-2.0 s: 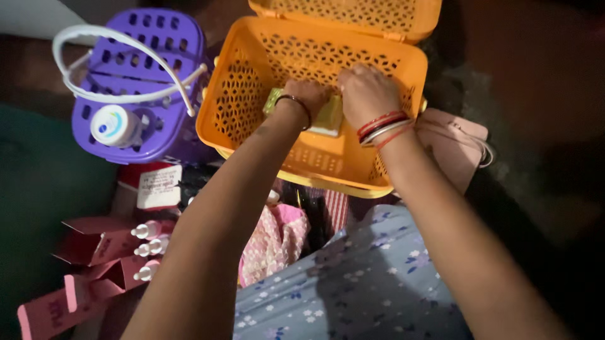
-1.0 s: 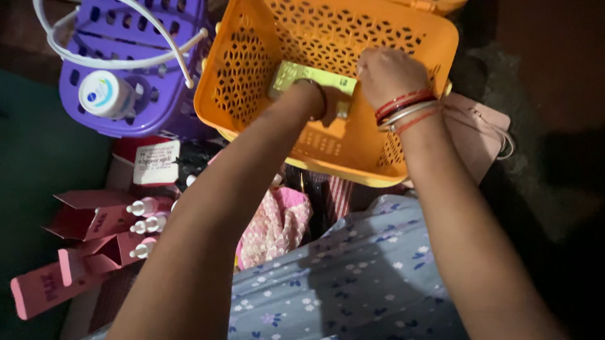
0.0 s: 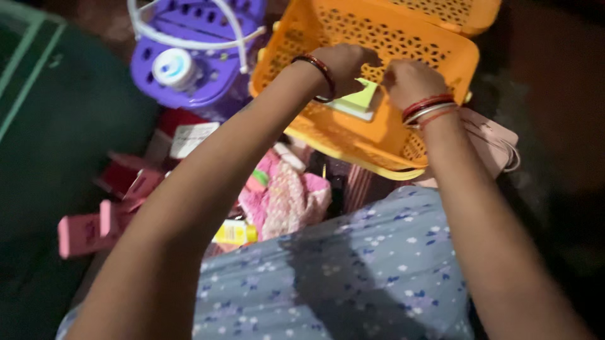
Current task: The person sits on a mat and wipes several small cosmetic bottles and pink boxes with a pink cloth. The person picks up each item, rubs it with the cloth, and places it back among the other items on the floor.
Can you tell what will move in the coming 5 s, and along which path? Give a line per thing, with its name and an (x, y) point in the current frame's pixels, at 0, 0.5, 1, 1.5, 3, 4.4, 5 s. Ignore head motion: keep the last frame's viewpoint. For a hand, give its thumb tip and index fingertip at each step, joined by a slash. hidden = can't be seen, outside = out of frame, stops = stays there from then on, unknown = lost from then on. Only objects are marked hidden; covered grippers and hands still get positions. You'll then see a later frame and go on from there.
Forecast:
pink patterned cloth: (285, 200) (285, 200) (299, 196) (300, 200) (299, 212) (283, 207) (287, 206)
small open pink box: (119, 215) (119, 215) (119, 215) (119, 215) (119, 215) (155, 236) (219, 224)
left hand: (361, 86)/(378, 62) (256, 210)/(254, 202) (269, 242)/(266, 237) (269, 244)/(261, 232) (204, 224)/(197, 221) (166, 240)/(167, 241) (223, 249)/(218, 247)
right hand: (390, 82)/(392, 76) (274, 168)/(272, 157) (304, 205)/(301, 185) (312, 187)/(309, 177) (299, 214)/(296, 203) (287, 194)/(284, 181) (231, 231)/(235, 196)

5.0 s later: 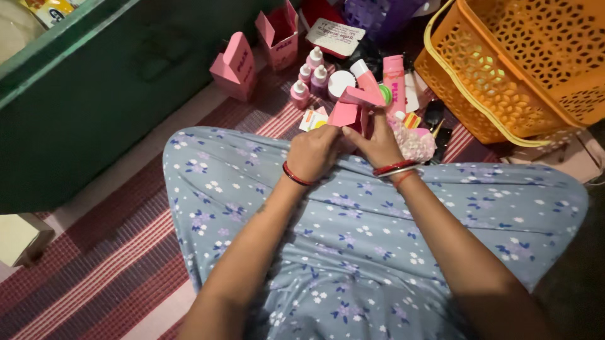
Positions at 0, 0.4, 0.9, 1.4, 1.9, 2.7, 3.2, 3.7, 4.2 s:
small open pink box: (351, 113) (264, 102) (248, 112) (255, 114) stops
pink dropper bottle: (300, 93) (300, 93) (300, 93) (308, 93) (325, 104) (289, 101) stops
left hand: (340, 139)/(336, 135) (272, 118)/(265, 124) (278, 122)/(265, 116) (300, 139)/(297, 138) (302, 143)/(298, 141) (303, 140)/(293, 134) (306, 135)/(299, 132) (311, 124)/(311, 128) (316, 125)/(314, 124)
right hand: (347, 129)/(366, 100) (306, 129)/(307, 113) (298, 97)/(301, 82) (307, 84)/(313, 80) (329, 97)/(333, 98) (291, 96)/(292, 89) (307, 54)/(306, 49) (348, 67)/(348, 62) (324, 106)/(333, 68)

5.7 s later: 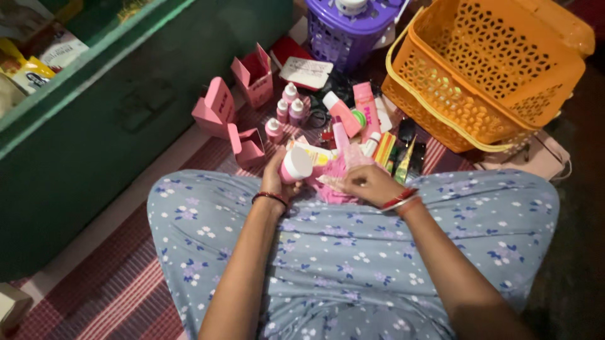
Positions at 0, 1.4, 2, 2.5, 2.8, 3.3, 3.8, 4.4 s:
pink patterned cloth: (338, 178) (354, 150) (349, 128) (332, 146) (349, 144) stops
pink jar with white lid: (296, 165) (292, 159) (291, 159) (283, 160) (297, 151) (285, 158) hidden hidden
left hand: (282, 148)/(299, 156) (276, 142)/(295, 149) (274, 142)/(295, 147) (280, 146)/(297, 149) (283, 139)/(298, 136) (274, 138)/(289, 132) (279, 148)/(286, 139) (280, 149)/(289, 140)
right hand: (346, 185)/(352, 185) (374, 132)/(374, 135) (364, 116)/(367, 130) (280, 169)/(279, 154) (286, 152)/(298, 133) (286, 156)/(282, 144) (287, 135)/(286, 134) (293, 142)/(289, 137)

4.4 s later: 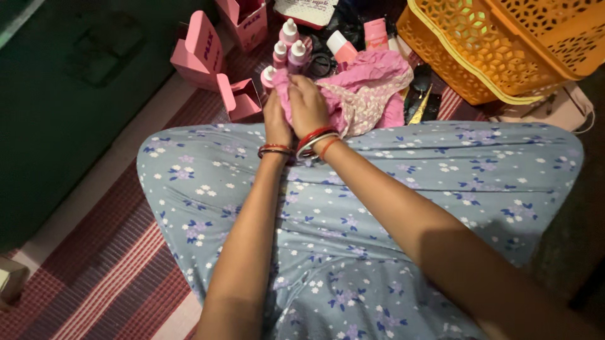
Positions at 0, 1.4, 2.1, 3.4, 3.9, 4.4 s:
pink jar with white lid: hidden (301, 115) (295, 118) (296, 118) (322, 122) (330, 108)
left hand: (278, 96)/(287, 86) (285, 98)/(299, 100) (284, 89)/(292, 97) (278, 103)/(287, 87) (326, 102)/(303, 92) (343, 111)/(319, 100)
right hand: (293, 87)/(288, 82) (304, 77)/(291, 79) (310, 102)/(304, 87) (284, 102)/(306, 90) (341, 105)/(330, 106) (330, 105)/(317, 104)

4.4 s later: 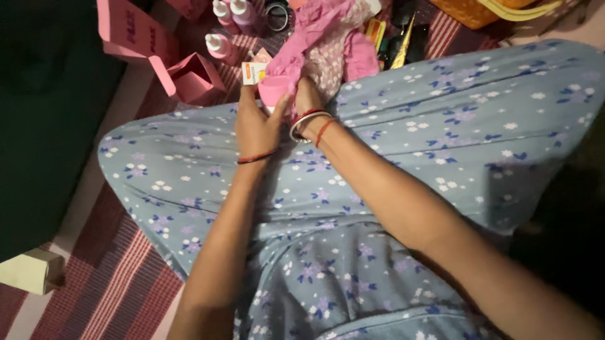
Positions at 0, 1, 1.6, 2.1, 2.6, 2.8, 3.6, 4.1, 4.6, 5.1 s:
pink patterned cloth: (323, 45) (322, 51) (319, 50) (316, 58) (314, 54) (311, 54) (317, 44) (320, 37) (325, 41) (293, 65)
pink jar with white lid: (274, 94) (283, 102) (278, 90) (273, 108) (276, 106) (276, 104) (284, 105) (278, 103) (276, 103) (268, 104)
left hand: (288, 97)/(262, 86) (269, 90)/(267, 93) (291, 101)/(268, 83) (288, 120)/(257, 87) (289, 123)/(268, 90) (290, 118)/(267, 85) (306, 122)/(273, 85) (291, 119)/(263, 78) (298, 113)/(257, 85) (273, 110)/(257, 85)
right hand: (296, 78)/(280, 81) (297, 70)/(286, 77) (326, 42)/(303, 39) (293, 94)/(281, 85) (279, 81)/(275, 78) (293, 75)/(280, 74) (301, 54)/(281, 58) (307, 69)/(303, 58) (318, 55)/(312, 63) (260, 92)/(262, 77)

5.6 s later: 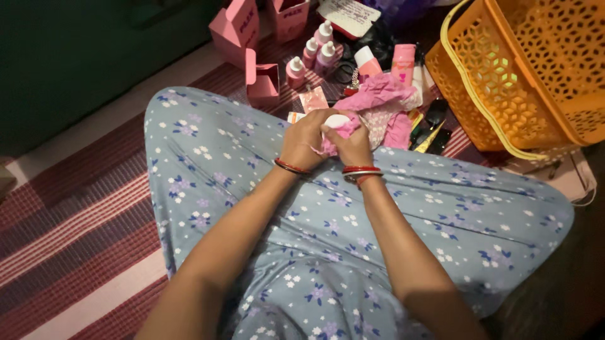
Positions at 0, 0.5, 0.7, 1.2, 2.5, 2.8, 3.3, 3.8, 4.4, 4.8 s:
pink patterned cloth: (376, 111) (371, 111) (363, 108) stops
small open pink box: (262, 82) (262, 82) (262, 82) (262, 82) (273, 81) (278, 83) (281, 80) (284, 78) (288, 88) (286, 91)
pink jar with white lid: (337, 126) (319, 119) (294, 117) (292, 92) (284, 112) (288, 87) (288, 80) (273, 84) (275, 97) (275, 97)
left hand: (334, 135)/(338, 110) (334, 137)/(322, 98) (309, 138)/(292, 96) (284, 105)/(271, 84) (256, 87)/(248, 82) (251, 85)/(253, 80) (253, 91)/(253, 80) (255, 86)/(255, 85) (257, 91)/(256, 85) (262, 87)/(258, 87)
right hand: (324, 128)/(335, 116) (353, 111)/(367, 97) (324, 119)/(336, 83) (286, 109)/(292, 81) (287, 135)/(279, 100) (286, 97)/(288, 75) (289, 81)/(295, 70) (279, 104)/(272, 60) (305, 78)/(306, 62) (282, 113)/(290, 82)

